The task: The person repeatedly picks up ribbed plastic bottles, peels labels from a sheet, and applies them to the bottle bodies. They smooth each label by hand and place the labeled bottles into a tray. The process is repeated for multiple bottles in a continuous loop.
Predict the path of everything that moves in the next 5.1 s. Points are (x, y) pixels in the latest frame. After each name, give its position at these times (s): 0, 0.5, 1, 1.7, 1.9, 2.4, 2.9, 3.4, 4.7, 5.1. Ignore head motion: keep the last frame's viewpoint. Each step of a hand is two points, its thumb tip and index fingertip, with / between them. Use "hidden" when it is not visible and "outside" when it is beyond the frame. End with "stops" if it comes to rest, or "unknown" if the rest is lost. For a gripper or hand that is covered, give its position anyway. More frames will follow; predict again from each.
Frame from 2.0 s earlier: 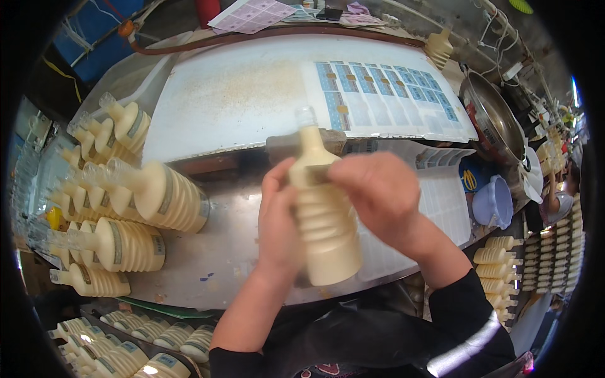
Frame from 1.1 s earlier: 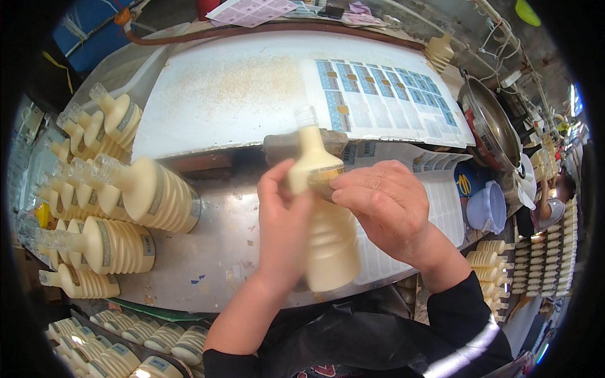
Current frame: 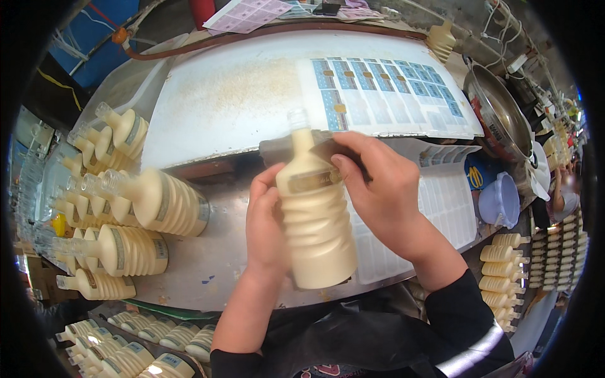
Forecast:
cream ribbed plastic bottle: (316, 217) (309, 221) (312, 217) (306, 212) (302, 211) (324, 256) (322, 232) (321, 207) (310, 232) (309, 229)
brown scraper card: (331, 149) (289, 140) (322, 137) (335, 134) (344, 129) (286, 133) (292, 134) (341, 125) (329, 223) (330, 222)
left hand: (272, 188)/(287, 166) (237, 180)/(278, 164) (281, 170)/(283, 165) (263, 172)/(278, 165) (266, 181)/(278, 169) (340, 215)/(298, 183) (342, 215)/(296, 189) (339, 217)/(300, 189) (323, 212)/(285, 181) (316, 210)/(286, 181)
right hand: (339, 162)/(335, 143) (315, 141)/(308, 127) (334, 151)/(335, 125) (340, 149)/(346, 125) (348, 141)/(355, 117) (294, 149)/(293, 125) (304, 151)/(303, 122) (351, 130)/(354, 100) (307, 197)/(291, 177) (303, 193)/(291, 177)

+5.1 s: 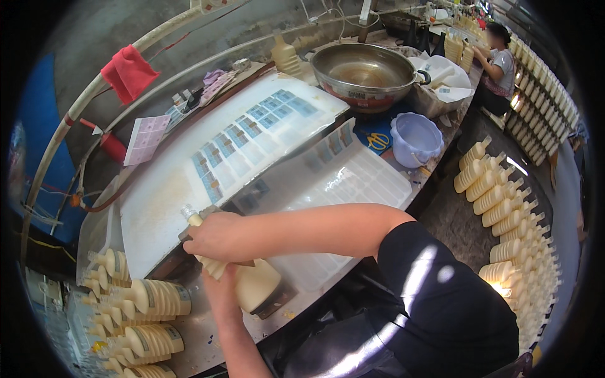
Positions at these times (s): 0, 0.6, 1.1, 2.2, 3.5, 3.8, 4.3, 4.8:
cream ribbed plastic bottle: (241, 274) (244, 262) (240, 259) (229, 265) (235, 255) (232, 257) stops
brown scraper card: (246, 263) (252, 257) (261, 237) (458, 79) hidden hidden hidden hidden
large white backing sheet: (331, 187) (331, 187) (331, 187) (331, 187) (331, 187) (324, 219) (329, 223) (327, 226)
left hand: (231, 260)/(214, 251) (241, 258)/(222, 250) (237, 263)/(221, 252) (224, 277)/(212, 262) (230, 267)/(219, 254) (224, 266)/(217, 255) (218, 268)/(215, 257) (217, 267)/(217, 256)
right hand: (213, 254)/(204, 248) (215, 244)/(205, 247) (225, 220)/(223, 221) (459, 53)/(457, 41) (332, 251)/(319, 244) (341, 267)/(338, 265) (352, 259)/(354, 255) (346, 269)/(345, 267)

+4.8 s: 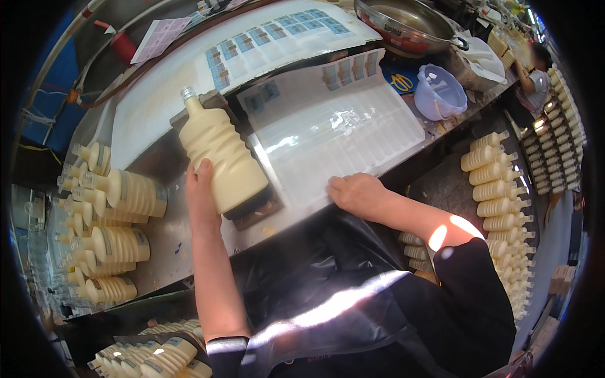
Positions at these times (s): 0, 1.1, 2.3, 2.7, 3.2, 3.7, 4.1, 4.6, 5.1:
brown scraper card: hidden (347, 212) (349, 191) (384, 161) (377, 114) (366, 111) (376, 166) (410, 172) (361, 195)
large white backing sheet: (336, 137) (328, 131) (364, 107) (351, 111) (346, 115) (347, 105) (365, 84) (381, 112) (395, 101)
backing strip with blue labels: (317, 81) (317, 81) (317, 81) (317, 81) (323, 76) (323, 76) (340, 66) (353, 59) (349, 70)
left hand: (205, 160)/(207, 151) (212, 161)/(209, 151) (294, 136)/(295, 136) (302, 157)/(299, 142) (312, 171)/(308, 170) (321, 183)/(332, 168) (347, 179)/(355, 157) (356, 154)/(346, 130) (316, 102)/(317, 104)
right hand: (341, 196)/(341, 194) (322, 191)/(328, 186) (335, 163)/(336, 157) (374, 127)/(372, 123) (369, 87)/(366, 77) (350, 86)/(347, 72) (349, 134)/(351, 119) (405, 132)/(412, 132) (337, 161)/(343, 149)

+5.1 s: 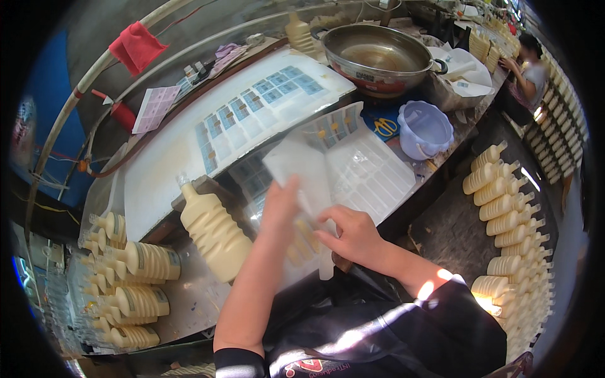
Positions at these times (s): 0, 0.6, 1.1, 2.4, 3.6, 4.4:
brown scraper card: (342, 261) (322, 237) (326, 228) (332, 230) (408, 174) (465, 148)
large white backing sheet: (354, 180) (355, 170) (357, 172) (356, 176) (364, 175) (413, 146)
backing strip with blue labels: (321, 137) (316, 135) (315, 138) (316, 136) (306, 141) (304, 143)
left hand: (295, 175)/(299, 173) (277, 175)/(294, 180) (281, 177)/(296, 183) (286, 175)/(302, 169) (271, 174)/(277, 171) (245, 181)/(251, 178)
right hand: (318, 232)/(322, 220) (301, 198)/(305, 197) (299, 196)/(293, 199) (311, 190)/(299, 191) (382, 149)/(388, 150) (457, 107)/(464, 111)

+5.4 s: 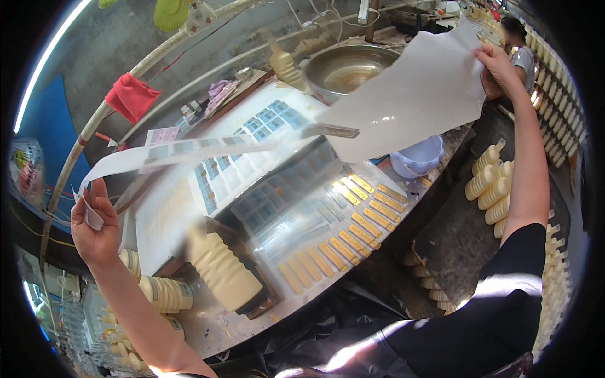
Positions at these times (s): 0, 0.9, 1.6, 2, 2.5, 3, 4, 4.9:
brown scraper card: (491, 86) (494, 77) (489, 71) (503, 58) (518, 77) (528, 66) (300, 299) (240, 278)
large white backing sheet: (416, 99) (428, 95) (425, 88) (412, 81) (429, 103) (470, 37) (447, 76) (447, 76)
backing strip with blue labels: (194, 148) (228, 105) (272, 146) (265, 157) stops
narrow gold label: (335, 131) (364, 127) (367, 130) (335, 151) (334, 177) (283, 213) (252, 289) (219, 285)
left hand: (82, 199)/(87, 184) (144, 127)/(149, 113) (213, 182)/(203, 170) (325, 181)/(303, 165) (316, 185)/(318, 184) (272, 205)/(274, 200) (243, 285)/(240, 280) (208, 292)/(200, 275)
right hand: (472, 49)/(472, 56) (470, 33)/(468, 37) (457, 19)/(453, 15) outside (486, 11)/(476, 11) (532, 45)/(529, 41) (253, 291)/(250, 275) (230, 257)/(210, 262)

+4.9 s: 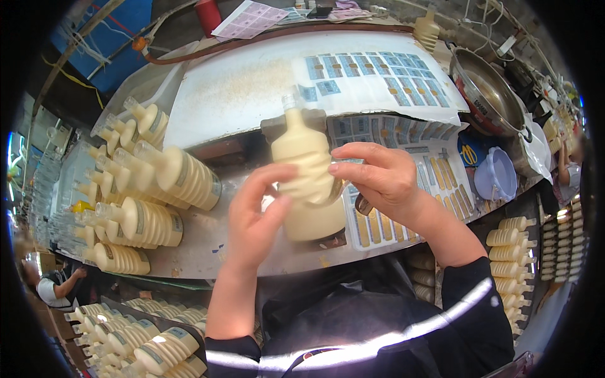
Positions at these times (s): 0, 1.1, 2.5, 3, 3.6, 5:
brown scraper card: (363, 204) (351, 191) (347, 191) (345, 192) (350, 187) (344, 142)
narrow gold label: (321, 201) (300, 144) stops
left hand: (291, 203)/(296, 177) (286, 154)/(281, 158) (279, 142)/(276, 133) (289, 147)/(281, 135) (289, 147)/(280, 137) (291, 143)/(283, 133)
right hand: (353, 173)/(336, 167) (324, 142)/(326, 149) (318, 141)/(317, 137) (312, 145)/(316, 139) (319, 139)/(315, 137) (346, 122)/(341, 113)

